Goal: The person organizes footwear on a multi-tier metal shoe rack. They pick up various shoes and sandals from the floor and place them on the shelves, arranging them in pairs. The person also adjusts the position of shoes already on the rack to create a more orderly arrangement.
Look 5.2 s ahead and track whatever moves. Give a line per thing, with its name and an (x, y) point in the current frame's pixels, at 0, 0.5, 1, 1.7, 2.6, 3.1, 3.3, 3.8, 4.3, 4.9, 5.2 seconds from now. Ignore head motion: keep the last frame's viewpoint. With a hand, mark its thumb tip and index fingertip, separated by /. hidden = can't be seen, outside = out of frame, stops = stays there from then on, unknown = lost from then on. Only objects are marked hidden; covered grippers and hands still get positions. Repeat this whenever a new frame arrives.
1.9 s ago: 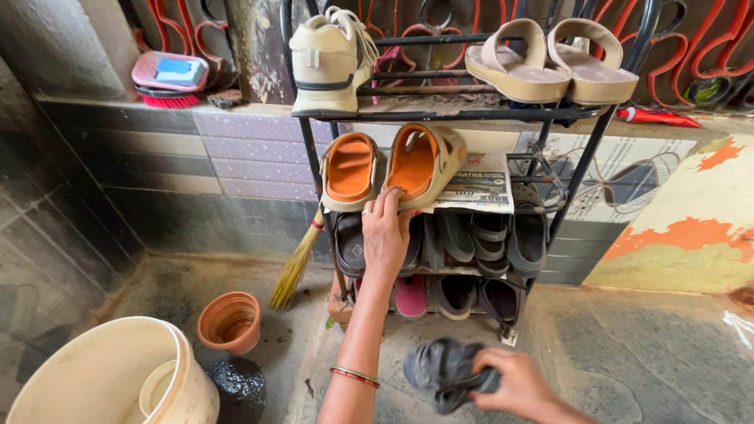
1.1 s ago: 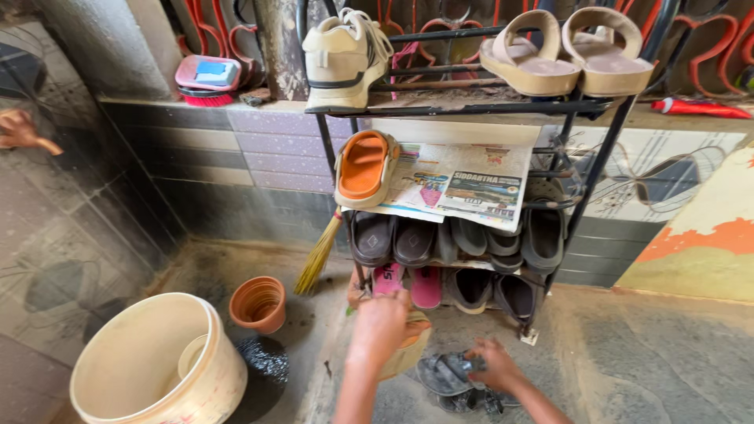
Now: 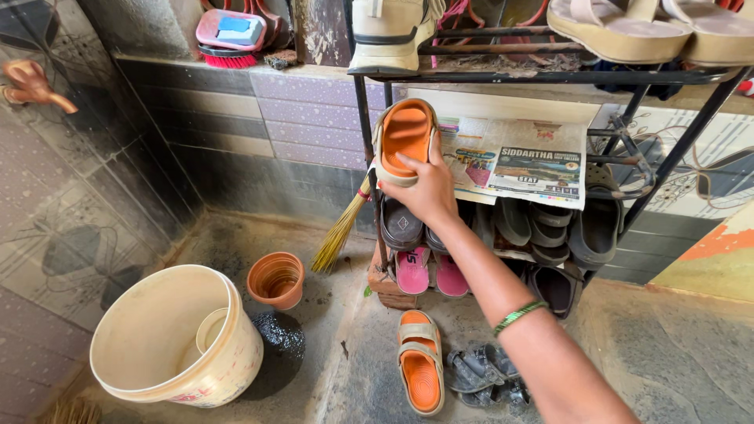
beige and orange sandal: (405, 141) (445, 324) (542, 405) (572, 418) stops
white sneaker with black stripes: hidden outside (471, 421) (459, 397) stops
pair of dark brown slides: (410, 225) (410, 225) (410, 225) (432, 222) (429, 237) (430, 248) (431, 255) (431, 327) (443, 348) (440, 374) (442, 368)
bunch of grey clogs and flip-flops: (550, 230) (550, 230) (550, 230) (566, 232) (551, 238) (565, 258) (564, 263) (524, 344) (517, 351) (522, 366) (522, 366)
left hand: (478, 423)/(476, 415) outside (426, 369)/(426, 368) (492, 224)/(481, 201) (434, 221)/(437, 214) (426, 244)/(432, 230) (425, 265)/(429, 250) (427, 360)/(427, 356) (446, 377)/(443, 378) (468, 381)/(465, 350) (469, 394)/(479, 361)
right hand: (379, 185)/(399, 151) (495, 394)/(474, 354) (545, 380)/(537, 379) (523, 226)/(541, 210) (532, 213)/(564, 198) (554, 262)/(557, 253) (563, 275)/(561, 260) (512, 374)/(510, 369) (516, 386)/(507, 371) (507, 329)/(525, 303) (511, 292)/(522, 273)

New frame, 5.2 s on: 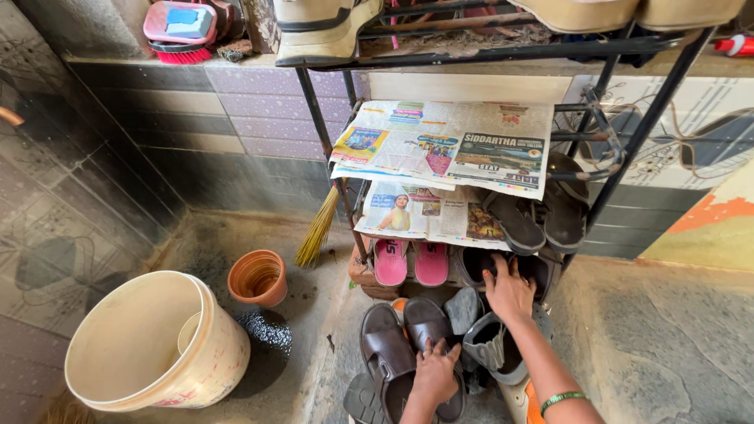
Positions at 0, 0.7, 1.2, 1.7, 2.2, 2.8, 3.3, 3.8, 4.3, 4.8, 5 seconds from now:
white sneaker with black stripes: (323, 28) (323, 28) (323, 28) (323, 28) (323, 28) (323, 28) outside outside (397, 303) (399, 366) (397, 365)
pair of dark brown slides: (409, 357) (399, 384) stops
dark strapped sandal with tan sole: (477, 266) (468, 300) (423, 277) (439, 282) stops
dark strapped sandal with tan sole: (531, 276) (517, 300) (451, 328) (435, 371) outside stops
left hand: (449, 375)/(458, 342) (428, 306)/(417, 295) (450, 331)/(410, 282) (452, 359)/(444, 329) (497, 335)/(492, 306) (428, 191)/(422, 152) (431, 215)/(409, 161) (422, 217)/(408, 158) (332, 171)/(342, 138) (389, 209)/(399, 181) (401, 220)/(406, 193)
right hand: (485, 271)/(497, 251) (500, 288)/(489, 277) (468, 295)/(445, 288) (494, 255)/(492, 238) (520, 257)/(522, 234) (492, 241)/(494, 216) (307, 78)/outside (308, 110)/outside (480, 388)/(464, 415) (471, 377)/(443, 370) (460, 367)/(440, 358)

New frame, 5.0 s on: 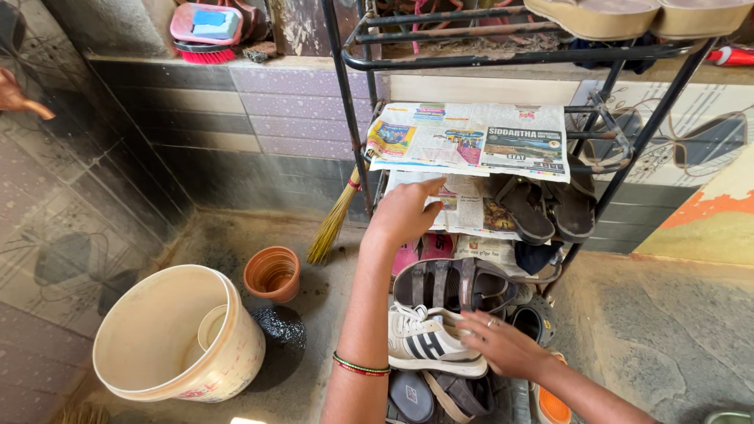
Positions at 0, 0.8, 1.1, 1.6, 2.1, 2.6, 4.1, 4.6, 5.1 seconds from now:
dark strapped sandal with tan sole: (450, 285) (451, 285) (460, 286) (460, 298) (503, 238) outside (502, 10) stops
left hand: (441, 204)/(445, 179) (482, 302)/(453, 282) (466, 263)/(455, 253) (455, 258)/(447, 243) (334, 123)/(344, 104) (349, 127)/(374, 117) (505, 207)/(489, 209) (495, 300)/(489, 287) (489, 282)/(483, 273)
right hand: (485, 347)/(466, 339) (499, 298)/(495, 270) (498, 280)/(494, 265) (510, 315)/(486, 287) (573, 301)/(582, 277) (524, 37)/outside (598, 100)/(589, 39) (589, 116)/(600, 47) (583, 124)/(592, 53)

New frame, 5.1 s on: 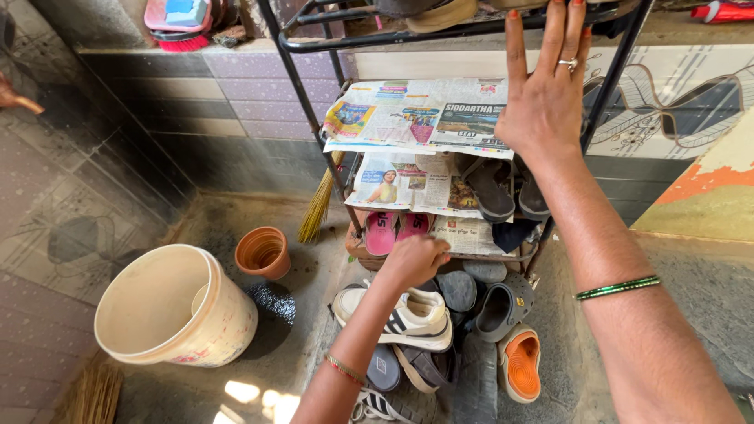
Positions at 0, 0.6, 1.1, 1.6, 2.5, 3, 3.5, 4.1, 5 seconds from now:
white sneaker with black stripes: (395, 314) (391, 319) (392, 324) (393, 246) (364, 175) (368, 133) (336, 90) (332, 97) (340, 96)
left hand: (446, 260)/(443, 252) (383, 277)/(379, 268) (386, 262)/(392, 243) (358, 204)/(338, 228) (327, 178)/(388, 182) (320, 149)/(353, 145) (358, 179)/(332, 145) (361, 193)/(324, 148) (352, 152)/(306, 131)
right hand: (526, 97)/(519, 21) (416, 316)/(413, 296) (403, 334)/(413, 321) (399, 259)/(412, 250) (367, 277)/(422, 200) (347, 180)/(391, 138) (324, 131)/(358, 89) (326, 126)/(355, 81) (469, 162)/(473, 138)

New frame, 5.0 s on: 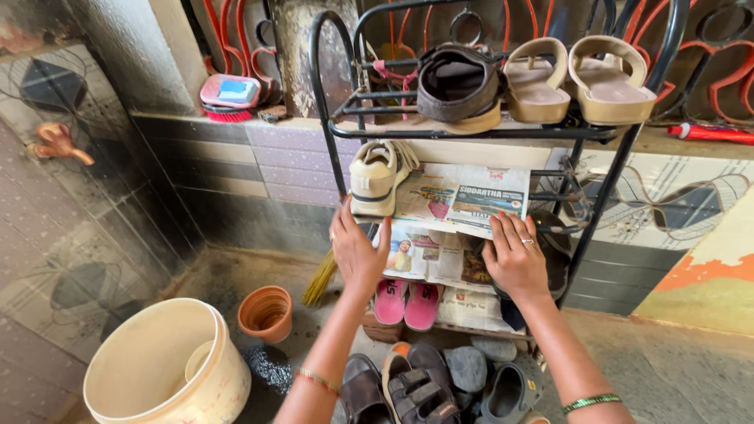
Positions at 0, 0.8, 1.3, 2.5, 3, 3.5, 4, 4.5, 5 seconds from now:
dark strapped sandal with tan sole: (421, 393) (421, 393) (421, 393) (421, 393) (426, 411) (435, 405) (413, 345) (377, 295) (339, 123)
left hand: (386, 223)/(347, 203) (378, 207)/(323, 176) (378, 219)/(336, 191) (395, 353)/(393, 322) outside/(427, 391) (442, 351)/(446, 350) (418, 292)/(427, 276) (401, 272)/(406, 243) (375, 224)/(311, 167)
right hand: (491, 238)/(494, 217) (508, 232)/(498, 218) (509, 239)/(497, 215) (499, 246)/(501, 221) (498, 245)/(500, 217) (495, 255)/(502, 221) (463, 300)/(485, 270) (444, 335)/(429, 317) (383, 177)/(385, 164)

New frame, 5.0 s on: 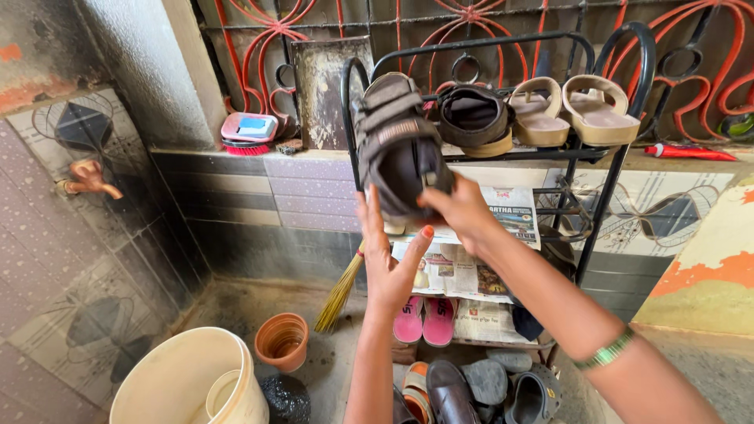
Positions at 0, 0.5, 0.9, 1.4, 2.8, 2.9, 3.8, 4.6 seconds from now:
dark strapped sandal with tan sole: (475, 118) (475, 118) (475, 118) (475, 118) (475, 116) (472, 115) (444, 117) (444, 117)
dark strapped sandal with tan sole: (402, 147) (406, 123) (402, 125) (397, 119) (384, 122) stops
left hand: (431, 230)/(373, 184) (437, 237)/(407, 194) (434, 239)/(406, 201) (432, 240)/(404, 200) (448, 243)/(425, 210) (451, 244)/(428, 210) (458, 251)/(441, 217) (444, 296)/(432, 267)
right hand: (422, 194)/(421, 184) (443, 122)/(430, 151) (414, 179)/(417, 153) (407, 176)/(395, 144) (492, 157)/(495, 124) (487, 156)/(486, 132) (450, 176)/(455, 138) (504, 187)/(503, 147)

